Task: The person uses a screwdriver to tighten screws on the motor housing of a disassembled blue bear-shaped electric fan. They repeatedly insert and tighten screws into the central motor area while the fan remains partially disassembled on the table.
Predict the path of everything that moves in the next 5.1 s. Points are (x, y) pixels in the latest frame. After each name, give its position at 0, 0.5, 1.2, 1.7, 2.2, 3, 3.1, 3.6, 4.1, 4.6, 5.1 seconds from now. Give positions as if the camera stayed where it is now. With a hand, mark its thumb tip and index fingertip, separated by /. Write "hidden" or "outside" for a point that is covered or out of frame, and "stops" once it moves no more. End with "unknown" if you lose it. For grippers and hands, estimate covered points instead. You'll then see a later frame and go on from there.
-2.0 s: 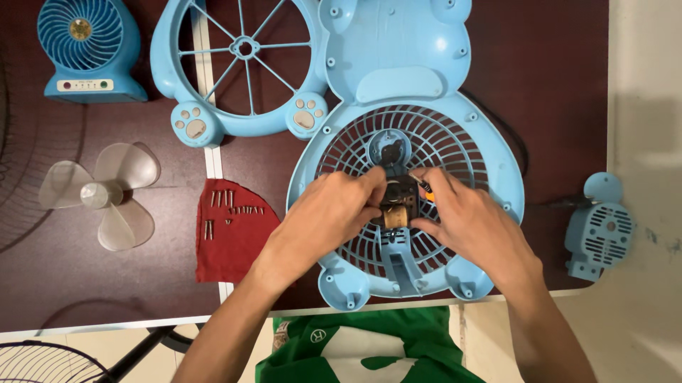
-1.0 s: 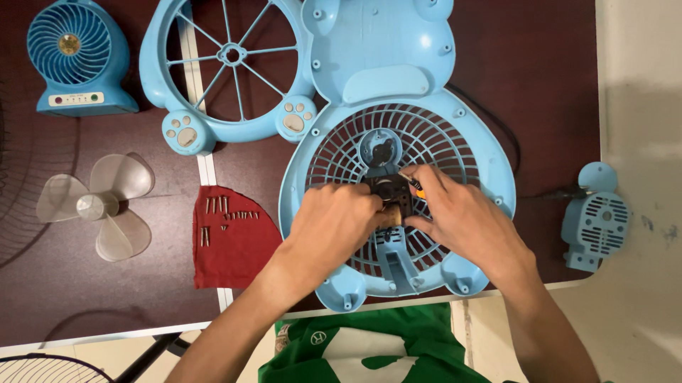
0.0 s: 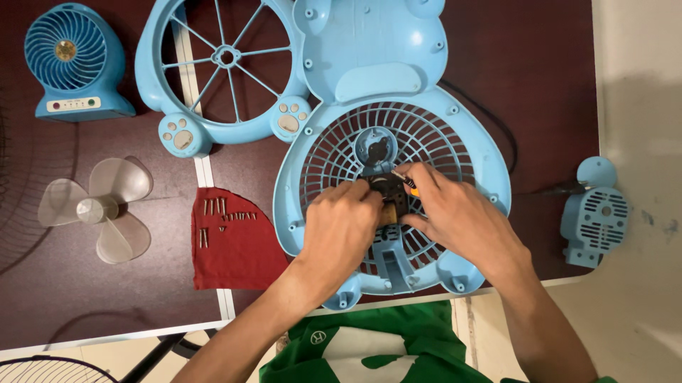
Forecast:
orange and black screwdriver: (413, 190) (414, 190) (413, 186) (412, 181) (412, 183) (409, 184) (410, 184) (399, 184) stops
left hand: (372, 210)/(372, 208) (381, 211)/(369, 216) (372, 205)/(362, 168) (372, 193)/(378, 166) (364, 156)/(365, 144) (371, 159)/(366, 145) (373, 158)/(365, 143) (375, 156)/(365, 144) stops

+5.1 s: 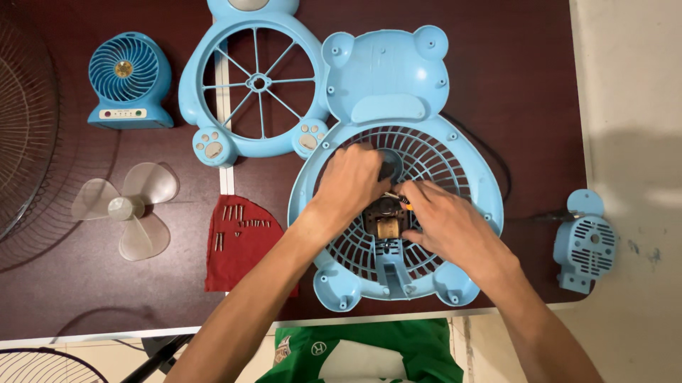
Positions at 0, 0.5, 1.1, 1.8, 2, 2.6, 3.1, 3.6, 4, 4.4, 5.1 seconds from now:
orange and black screwdriver: (408, 205) (408, 204) (407, 205) (407, 206) (408, 206) (409, 206) (410, 208) (410, 206) (417, 180) (391, 166) (388, 161)
left hand: (384, 183)/(374, 172) (388, 179)/(377, 165) (380, 178)/(380, 165) (377, 173)/(383, 169) (377, 174)/(384, 169) (379, 172)/(388, 148) (382, 174)/(382, 141) (381, 172)/(381, 144) (364, 164)/(377, 145) (362, 182)/(361, 151) (358, 179)/(363, 167)
right hand: (404, 237)/(406, 196) (407, 236)/(410, 198) (406, 234)/(406, 194) (406, 235)/(407, 196) (406, 235)/(408, 196) (407, 236)/(407, 196) (408, 237)/(405, 192) (407, 237)/(401, 188) (407, 191)/(422, 176) (397, 185)/(399, 162) (387, 178)/(393, 154)

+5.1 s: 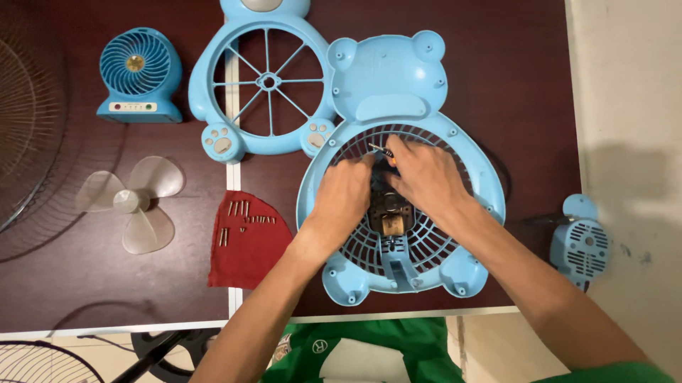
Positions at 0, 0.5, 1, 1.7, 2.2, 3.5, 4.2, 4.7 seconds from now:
orange and black screwdriver: (391, 160) (392, 159) (394, 156) (395, 172) (322, 244) (330, 248) (388, 265) (413, 269)
small metal screw: hidden hidden hidden hidden hidden hidden (321, 273) (351, 269)
left hand: (361, 177)/(366, 165) (357, 185)/(365, 157) (353, 191)/(362, 169) (332, 200)/(334, 187) (215, 254)/(213, 243) (229, 234)/(226, 224) (316, 274)/(315, 261) (349, 274)/(350, 254)
right hand: (389, 177)/(396, 153) (389, 175)/(395, 153) (384, 177)/(392, 154) (372, 177)/(390, 167) (314, 248)/(306, 240) (318, 252)/(315, 227) (378, 273)/(383, 251) (402, 277)/(409, 255)

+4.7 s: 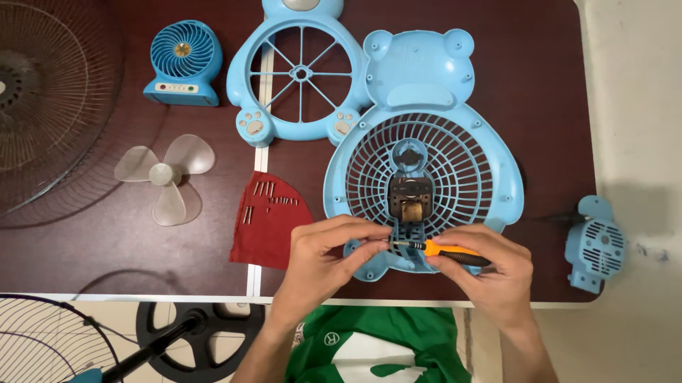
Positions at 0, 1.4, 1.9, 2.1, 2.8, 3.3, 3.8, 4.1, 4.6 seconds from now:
orange and black screwdriver: (443, 250) (437, 124) (434, 127) (434, 126) (433, 128) (430, 136) stops
left hand: (383, 247)/(386, 227) (408, 154)/(418, 116) (395, 149)/(413, 113) (391, 152)/(412, 107) (396, 151)/(411, 120) (391, 158)/(407, 127) (403, 158)/(405, 135) (408, 161)/(403, 145) (405, 161)/(409, 144)
right hand: (431, 258)/(440, 235) (424, 146)/(432, 113) (421, 143)/(427, 116) (421, 143)/(430, 114) (422, 145)/(428, 121) (420, 150)/(424, 124) (417, 149)/(422, 123) (417, 148)/(421, 122) (419, 154)/(423, 127)

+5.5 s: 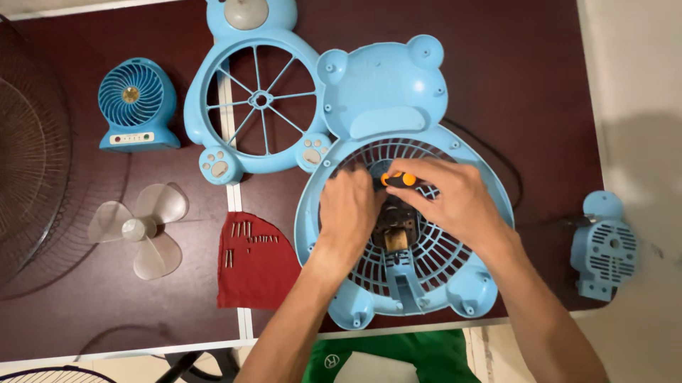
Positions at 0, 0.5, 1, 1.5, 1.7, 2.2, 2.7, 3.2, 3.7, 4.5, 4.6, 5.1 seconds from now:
orange and black screwdriver: (396, 180) (391, 177) (392, 180) (397, 179) (398, 179) (399, 176) (401, 174) (400, 183) (399, 188) (389, 192) (389, 193) (394, 179)
left hand: (382, 191)/(363, 174) (382, 199)/(366, 186) (379, 199)/(367, 185) (366, 188)/(364, 181) (371, 191)/(370, 176) (390, 198)/(383, 171) (387, 197)/(389, 173) (388, 198)/(388, 175) (384, 193)/(390, 175) (379, 193)/(387, 176) (383, 194)/(385, 179) (386, 198)/(386, 175)
right hand: (393, 192)/(394, 166) (403, 183)/(385, 160) (390, 194)/(392, 167) (393, 192)/(399, 164) (392, 191)/(398, 165) (393, 187)/(399, 160) (395, 186)/(401, 160) (395, 194)/(400, 169) (393, 197)/(396, 173) (397, 196)/(381, 176) (393, 199)/(382, 179) (399, 190)/(390, 163)

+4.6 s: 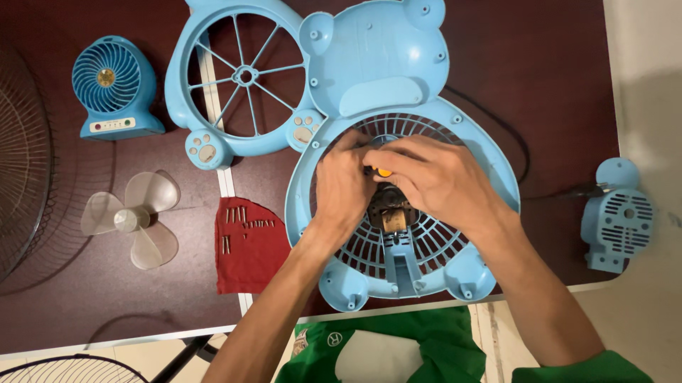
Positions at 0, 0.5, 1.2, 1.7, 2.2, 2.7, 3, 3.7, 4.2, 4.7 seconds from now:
orange and black screwdriver: (380, 170) (387, 155) (389, 154) (387, 156) (386, 149) (383, 153) (385, 155) (385, 157) (380, 141) hidden
right hand: (386, 176)/(372, 156) (392, 167)/(381, 138) (392, 167)/(384, 136) (387, 171)/(381, 140) (387, 161)/(378, 118) (385, 163)/(376, 124) (388, 169)/(378, 134) (376, 171)/(383, 144) (368, 158)/(374, 140) (365, 174)/(377, 156)

